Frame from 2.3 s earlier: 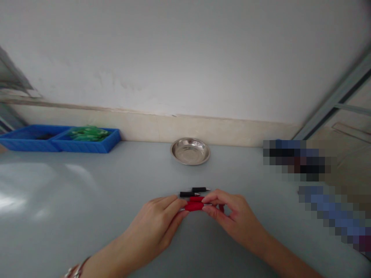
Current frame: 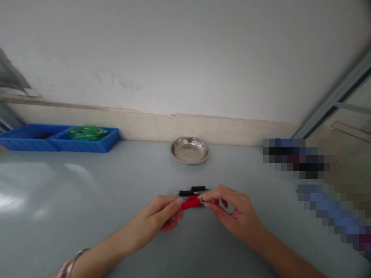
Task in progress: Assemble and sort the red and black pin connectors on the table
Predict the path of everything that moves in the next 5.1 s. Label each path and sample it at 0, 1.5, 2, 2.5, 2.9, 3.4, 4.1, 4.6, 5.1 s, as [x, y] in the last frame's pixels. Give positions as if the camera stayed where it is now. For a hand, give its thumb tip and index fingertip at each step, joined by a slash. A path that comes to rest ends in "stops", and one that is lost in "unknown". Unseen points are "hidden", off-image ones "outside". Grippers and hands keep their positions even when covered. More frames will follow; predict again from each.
red connector sleeve: [191, 204] [190, 214] [190, 214] [190, 214] [190, 214] [190, 215] [190, 227] stops
silver metal pin tip: [205, 201] [219, 190] hidden hidden hidden hidden hidden hidden hidden
left hand: [187, 201]/[175, 225] [182, 217]/[182, 219] [181, 216]/[183, 216] [181, 216]/[182, 217] [180, 217]/[183, 217] [181, 218]/[183, 218] [180, 208]/[187, 201] [183, 206]/[184, 209] [186, 209]/[185, 215]
right hand: [207, 204]/[202, 204] [220, 191]/[217, 194] [214, 190]/[212, 189] [205, 204]/[200, 200] [205, 205]/[200, 203] [204, 206]/[201, 205] [204, 205]/[201, 206] [201, 207]/[200, 206] [202, 205]/[201, 209]

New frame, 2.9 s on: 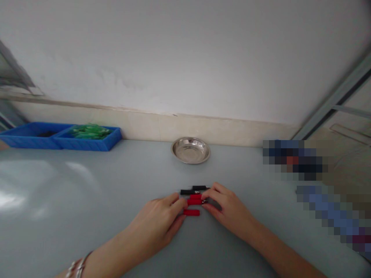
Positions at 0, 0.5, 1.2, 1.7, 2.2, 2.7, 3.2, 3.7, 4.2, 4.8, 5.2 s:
red connector sleeve: [191, 212] [191, 214] [192, 225] stops
silver metal pin tip: [205, 202] [205, 203] [205, 203] [205, 202] [207, 203] [206, 200] [207, 201] [208, 200] [214, 193] [217, 195] [218, 196]
left hand: [182, 215]/[184, 215] [182, 216]/[185, 216] [182, 206]/[188, 199] [184, 204]/[185, 208] [188, 207]/[187, 213] [187, 206]/[183, 215] [187, 207]/[183, 215] [187, 206]/[184, 216] [185, 206]/[184, 211] [181, 207]/[184, 208] [180, 208]/[184, 209]
right hand: [206, 204]/[201, 202] [205, 205]/[201, 204] [205, 204]/[202, 204] [203, 205]/[201, 204] [203, 204]/[202, 208] [203, 202]/[200, 200] [204, 202]/[202, 202] [206, 201]/[203, 200] [215, 194]/[209, 194] [218, 197]/[212, 197] [217, 198]/[213, 198]

